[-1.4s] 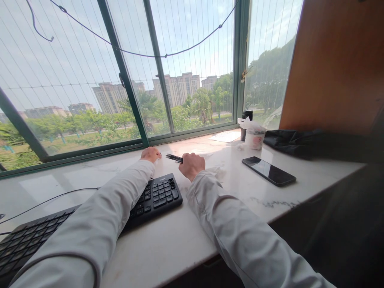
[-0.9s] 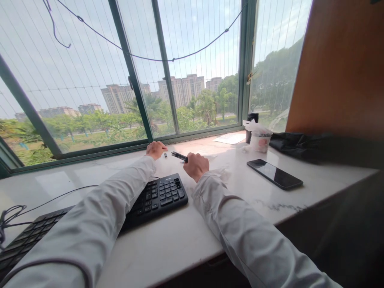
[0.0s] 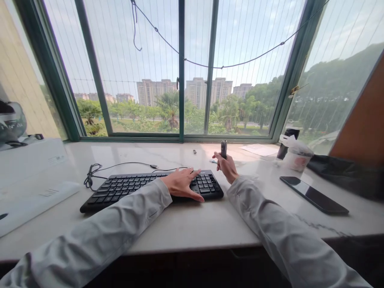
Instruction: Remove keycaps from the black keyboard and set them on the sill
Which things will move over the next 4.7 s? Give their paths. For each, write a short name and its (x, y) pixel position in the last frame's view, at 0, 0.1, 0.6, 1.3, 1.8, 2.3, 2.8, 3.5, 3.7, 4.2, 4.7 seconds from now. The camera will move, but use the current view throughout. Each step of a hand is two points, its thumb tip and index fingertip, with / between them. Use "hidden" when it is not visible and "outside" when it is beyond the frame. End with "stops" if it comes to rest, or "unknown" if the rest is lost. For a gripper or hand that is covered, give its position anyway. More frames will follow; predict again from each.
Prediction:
black pen-like prying tool: (223, 152) (223, 152) (221, 154) (216, 156) (217, 156) (215, 156) (211, 155) (216, 157) (217, 158) (219, 161) (220, 161)
left hand: (200, 201)/(202, 169) (199, 202)/(202, 170) (192, 198)/(197, 168) (200, 178)/(199, 179) (202, 182)/(201, 183) (203, 184)/(208, 181) (203, 185)/(207, 182) (209, 188)/(204, 180) (210, 188)/(206, 180) stops
right hand: (215, 152)/(213, 159) (213, 153)/(212, 158) (210, 153)/(212, 159) (204, 157)/(209, 166) (208, 153)/(212, 166) (205, 155)/(209, 166) (202, 156)/(207, 167) (204, 158)/(213, 170) (204, 160)/(213, 171) (206, 163)/(214, 174) (206, 164)/(215, 175)

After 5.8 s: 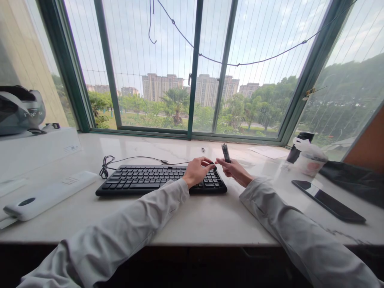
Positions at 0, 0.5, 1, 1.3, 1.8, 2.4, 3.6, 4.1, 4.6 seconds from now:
black keycap: (214, 167) (213, 163) (211, 164) (212, 163) (213, 164) (215, 163) (200, 156) hidden hidden
left hand: (216, 166)/(213, 164) (216, 168)/(213, 162) (213, 169)/(212, 161) (212, 170)/(212, 161) (216, 169)/(212, 161) (219, 169)/(215, 160) (201, 159)/(200, 158) (208, 155)/(207, 154) (207, 156)/(206, 154)
right hand: (218, 160)/(218, 164) (216, 165)/(215, 167) (215, 165)/(213, 169) (215, 165)/(213, 169) (216, 164)/(215, 170) (218, 162)/(218, 170) (226, 163)/(227, 166) (233, 163)/(235, 165) (233, 162)/(234, 164)

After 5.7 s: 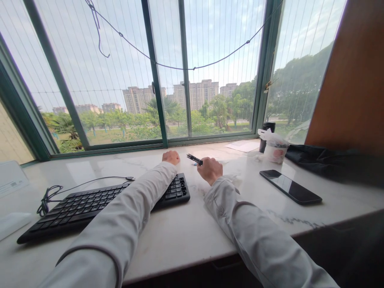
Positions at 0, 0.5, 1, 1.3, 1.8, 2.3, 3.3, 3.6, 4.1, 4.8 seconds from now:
black pen-like prying tool: (196, 160) (196, 160) (196, 160) (198, 161) (198, 159) (184, 152) (186, 157) (188, 157) (189, 157) (180, 156)
left hand: (180, 161)/(178, 161) (180, 161)/(178, 161) (179, 159)/(177, 160) (168, 168)/(167, 168) (173, 178)/(172, 182) (172, 178)/(175, 180) (170, 176)/(170, 179) (170, 176)/(170, 180) (169, 176)/(169, 179) (172, 178)/(174, 176)
right hand: (199, 164)/(202, 165) (199, 164)/(202, 165) (198, 163)/(201, 166) (197, 163)/(201, 166) (192, 160)/(195, 166) (179, 146)/(181, 159) (179, 152)/(183, 163) (182, 153)/(184, 163) (181, 153)/(184, 164) (172, 154)/(179, 165)

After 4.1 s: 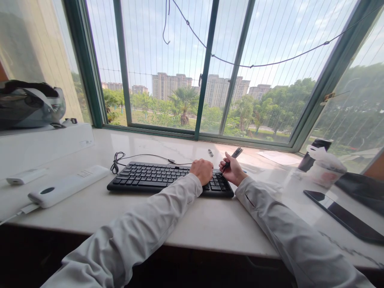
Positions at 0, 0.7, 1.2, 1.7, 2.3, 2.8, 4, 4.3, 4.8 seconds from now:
black pen-like prying tool: (234, 156) (228, 154) (227, 152) (227, 154) (235, 153) (224, 155) stops
left hand: (214, 169)/(210, 172) (215, 171)/(214, 170) (218, 173)/(215, 171) (219, 173)/(214, 171) (218, 171)/(215, 170) (212, 160)/(211, 160) (213, 163)/(212, 159) (214, 163)/(211, 160) (214, 161)/(213, 158)
right hand: (226, 151)/(228, 162) (221, 150)/(224, 162) (218, 150)/(222, 162) (217, 151)/(223, 162) (223, 150)/(229, 162) (217, 157)/(219, 159) (213, 161)/(213, 163) (212, 161)/(213, 163) (214, 158)/(214, 163)

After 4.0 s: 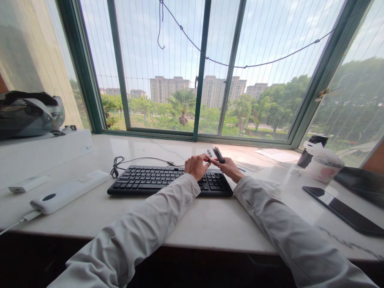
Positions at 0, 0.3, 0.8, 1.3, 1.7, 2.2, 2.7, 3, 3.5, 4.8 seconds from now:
black pen-like prying tool: (219, 155) (219, 156) (220, 155) (220, 155) (219, 155) (220, 155) (220, 154) (220, 154) (220, 154) (218, 163)
black keycap: (209, 161) (209, 161) (210, 159) (210, 160) (210, 160) (210, 160) (211, 159) (210, 158) (211, 158) (200, 154)
left hand: (211, 163)/(210, 160) (213, 163)/(209, 160) (212, 162)/(211, 158) (212, 162)/(211, 157) (213, 163)/(211, 159) (213, 162)/(212, 159) (214, 162)/(212, 154) (213, 162)/(212, 155) (214, 162)/(213, 157) (203, 158)/(202, 154)
right hand: (211, 161)/(211, 163) (211, 161)/(212, 164) (212, 158)/(212, 163) (212, 159)/(212, 163) (211, 159)/(211, 164) (211, 159)/(212, 164) (212, 158)/(213, 164) (212, 158)/(211, 163) (212, 158)/(215, 164) (221, 167)/(221, 168)

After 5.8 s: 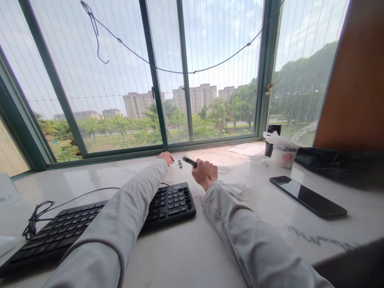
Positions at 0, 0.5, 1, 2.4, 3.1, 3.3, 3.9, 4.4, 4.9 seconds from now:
black pen-like prying tool: (191, 162) (191, 163) (190, 163) (189, 162) (189, 163) (188, 164) (188, 164) (185, 165) (183, 166)
left hand: (174, 163)/(173, 161) (177, 163)/(175, 161) (178, 163)/(175, 161) (173, 160)/(172, 158) (175, 190)/(177, 189) (176, 191)/(178, 190) (180, 191)/(181, 190) (177, 192)/(179, 191) (173, 190)/(173, 190)
right hand: (195, 165)/(198, 167) (197, 166)/(198, 168) (196, 166)/(197, 168) (189, 165)/(191, 168) (180, 161)/(186, 172) (180, 162)/(185, 173) (178, 166)/(183, 174) (175, 166)/(182, 175) (174, 168)/(179, 176)

